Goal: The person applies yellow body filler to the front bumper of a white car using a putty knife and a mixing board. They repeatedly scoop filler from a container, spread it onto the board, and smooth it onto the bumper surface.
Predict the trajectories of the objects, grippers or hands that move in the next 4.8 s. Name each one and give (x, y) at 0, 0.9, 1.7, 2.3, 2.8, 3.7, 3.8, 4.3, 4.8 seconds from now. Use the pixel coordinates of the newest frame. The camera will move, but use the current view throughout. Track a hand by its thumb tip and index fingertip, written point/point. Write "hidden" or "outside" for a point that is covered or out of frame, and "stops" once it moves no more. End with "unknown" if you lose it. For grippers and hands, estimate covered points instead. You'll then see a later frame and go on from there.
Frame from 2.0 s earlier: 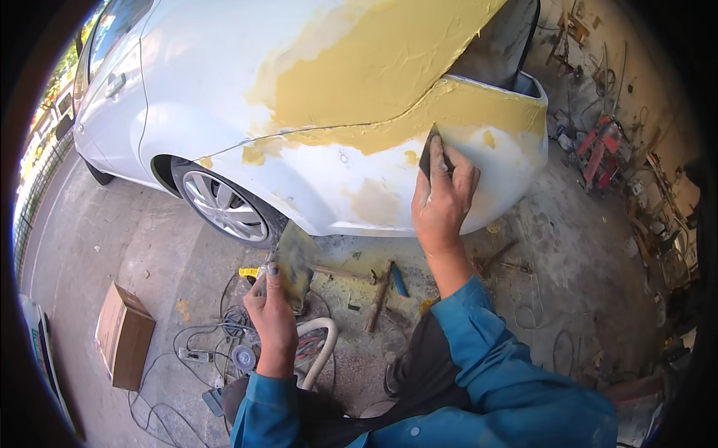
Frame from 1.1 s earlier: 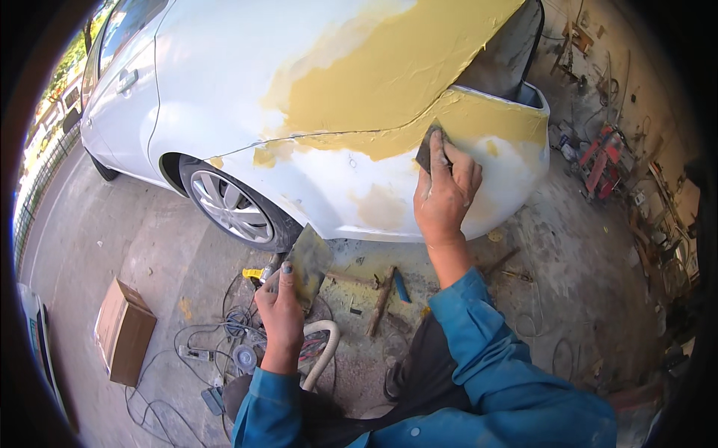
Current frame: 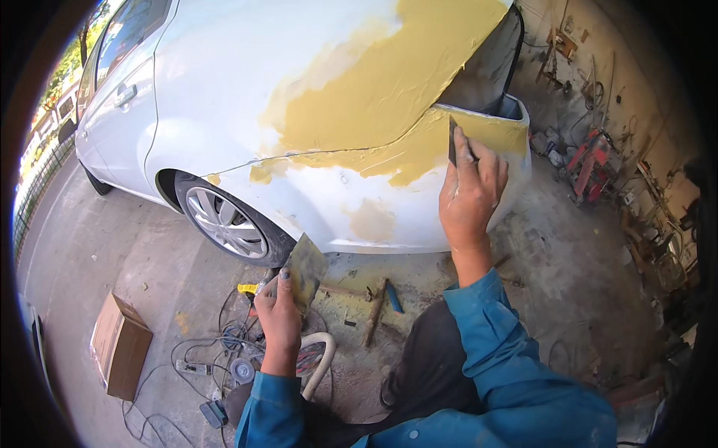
metal mixing plate: (304, 272) (301, 274) (305, 269) (309, 274) (287, 265) stops
metal putty scraper: (453, 142) (416, 149) (375, 202) (350, 270) (423, 180) (418, 155) (415, 155) (401, 168) (391, 175)
left hand: (283, 271)/(298, 274) (282, 272)/(296, 276) (278, 271)/(296, 266) (277, 273)/(294, 261) (258, 268)/(272, 257) (258, 271)/(275, 258) (258, 271)/(275, 257) (257, 271)/(272, 258) (254, 268)/(268, 256)
right hand: (454, 162)/(455, 130) (415, 167)/(418, 134) (380, 218)/(375, 192) (350, 280)/(341, 256) (438, 169)/(430, 171) (430, 143)/(427, 149) (427, 145)/(424, 154) (413, 155)/(415, 173) (403, 165)/(404, 175)

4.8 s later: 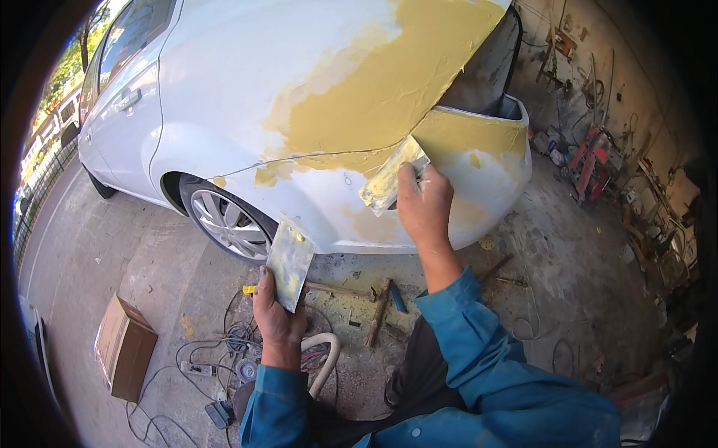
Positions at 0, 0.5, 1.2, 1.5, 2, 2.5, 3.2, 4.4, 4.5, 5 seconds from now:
metal putty scraper: (394, 176) (378, 182) (351, 184) (335, 211) (338, 275) (505, 163) (425, 171) (410, 175) (403, 175) (357, 180)
right hand: (405, 166)/(406, 176) (391, 172)/(388, 184) (366, 174)/(355, 167) (345, 196)/(340, 204) (351, 285)/(340, 268) (497, 175)/(509, 155) (419, 184)/(428, 154) (399, 192)/(410, 161) (390, 186)/(405, 157) (345, 188)/(362, 157)

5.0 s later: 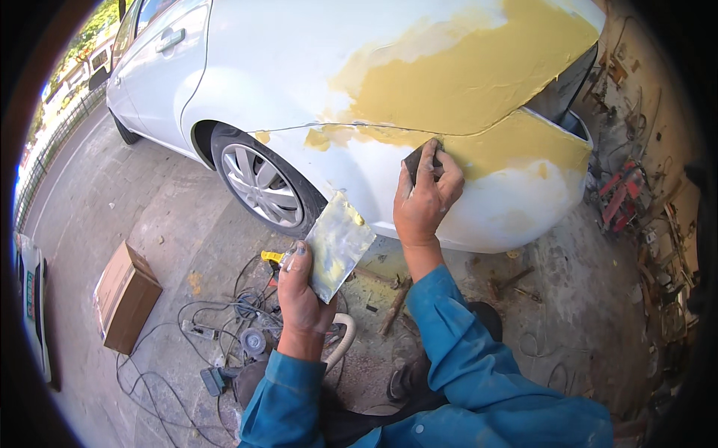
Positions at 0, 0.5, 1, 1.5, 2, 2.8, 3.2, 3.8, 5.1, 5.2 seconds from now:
metal mixing plate: (338, 245) (332, 245) (321, 242) (340, 248) (363, 252) (357, 253) (371, 257) (390, 275) (334, 267) (347, 270)
metal putty scraper: (420, 162) (386, 161) (356, 172) (385, 254) (386, 266) (395, 268) (425, 241) (425, 245) (378, 276) (384, 271)
left hand: (296, 245)/(318, 231) (288, 248)/(313, 233) (282, 245)/(303, 234) (307, 247)/(325, 240) (344, 258)/(354, 266) (352, 281)/(360, 254) (362, 287)/(375, 262) (376, 299)/(389, 277) (314, 269)/(323, 262) (327, 272)/(337, 265)
right hand: (403, 168)/(431, 139) (372, 173)/(391, 138) (352, 180)/(353, 162) (388, 266)/(379, 244) (395, 276)/(392, 261) (400, 279)/(390, 266) (429, 254)/(424, 242) (429, 247)/(425, 238) (390, 261)/(380, 263) (400, 255)/(386, 257)

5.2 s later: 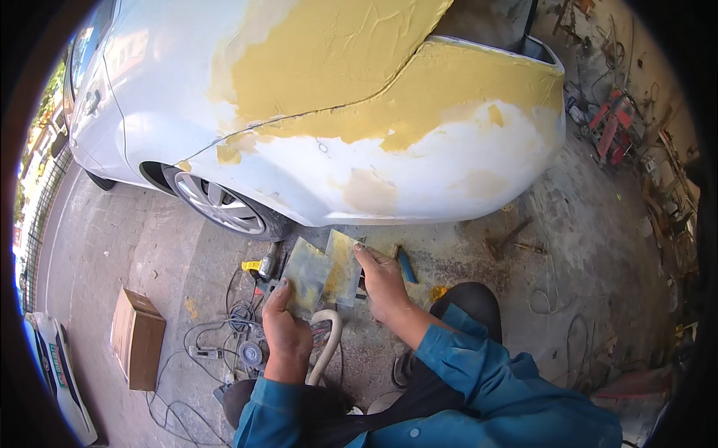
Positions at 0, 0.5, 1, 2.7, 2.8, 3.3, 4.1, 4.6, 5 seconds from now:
metal mixing plate: (304, 276) (303, 278) (290, 270) (289, 305) (288, 306) (353, 306) hidden hidden hidden
metal putty scraper: (343, 268) (336, 254) (331, 269) (513, 320) (505, 327) (476, 328) (489, 294) (469, 320) (459, 318)
round white can lid: hidden hidden hidden (464, 310) (464, 310) (464, 310) (455, 303) (454, 311) (430, 314)
left hand: (282, 282)/(293, 271) (281, 283)/(292, 272) (263, 277)/(277, 264) (273, 301)/(281, 294) (274, 303)/(282, 296) (346, 308)/(346, 292) (357, 330)/(353, 325) stops
right hand: (356, 248)/(344, 251) (344, 261)/(338, 252) (339, 269)/(338, 259) (522, 313)/(514, 308) (514, 321)/(506, 317) (480, 323)/(477, 321) (487, 303)/(493, 290) (473, 316)/(471, 316) (465, 314)/(463, 319)

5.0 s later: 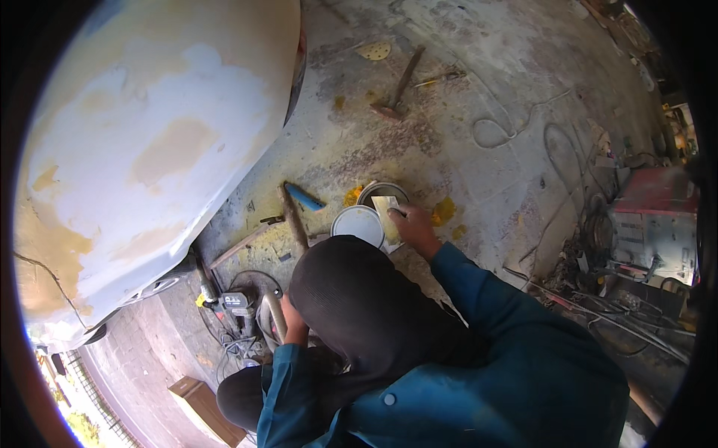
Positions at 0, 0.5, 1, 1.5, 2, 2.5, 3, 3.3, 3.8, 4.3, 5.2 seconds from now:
metal mixing plate: hidden (295, 258) (340, 233) (326, 234) (310, 236) (292, 237) (241, 281) (225, 336) (236, 356) (230, 360) (220, 356)
metal putty scraper: (388, 217) (391, 206) (388, 219) (386, 230) (380, 225) (381, 210) (248, 235) (212, 353) (231, 362) (236, 334) (243, 306)
round white can lid: (358, 228) (331, 248) stops
left hand: (305, 289)/(303, 287) (305, 281)/(296, 270) (346, 249)/(338, 236) (362, 249)/(360, 234) (362, 246)/(360, 229) (289, 249)/(283, 237) (231, 317)/(212, 294) (206, 357)/(206, 318) (216, 365)/(216, 343) (220, 370)/(211, 347) (206, 377)/(199, 338)
right hand: (390, 211)/(395, 214) (406, 210)/(401, 196) (383, 210)/(382, 211) (379, 220)/(377, 222) (379, 227)/(372, 215) (385, 212)/(383, 200) (291, 246)/(250, 221) (246, 349)/(209, 372) (266, 351)/(235, 388) (274, 329)/(250, 356) (256, 306)/(249, 295)

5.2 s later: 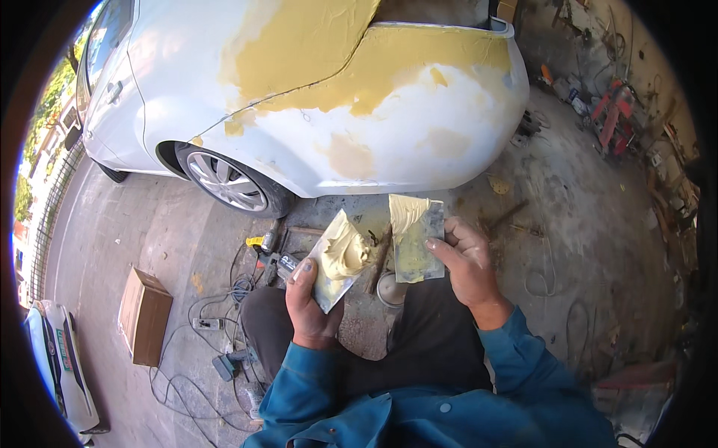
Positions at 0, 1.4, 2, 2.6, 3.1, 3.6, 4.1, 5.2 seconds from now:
metal mixing plate: (337, 261) (344, 258) (348, 263) (335, 254) (337, 249) (330, 248) (280, 249) (402, 263)
metal putty scraper: (416, 237) (395, 225) (410, 234) (391, 253) (373, 246) (355, 265) (491, 241) (486, 245)
left hand: (308, 264)/(326, 239) (321, 265)/(333, 247) (323, 262)/(340, 242) (306, 260)/(321, 243) (308, 264)/(329, 257) (303, 254)/(324, 253) (275, 278)/(256, 255) (368, 260)/(388, 243)
right hand: (429, 242)/(428, 234) (403, 244)/(403, 215) (424, 225)/(407, 214) (392, 236)/(385, 231) (387, 259)/(388, 247) (375, 275)/(370, 264) (498, 244)/(496, 246) (491, 257)/(494, 255)

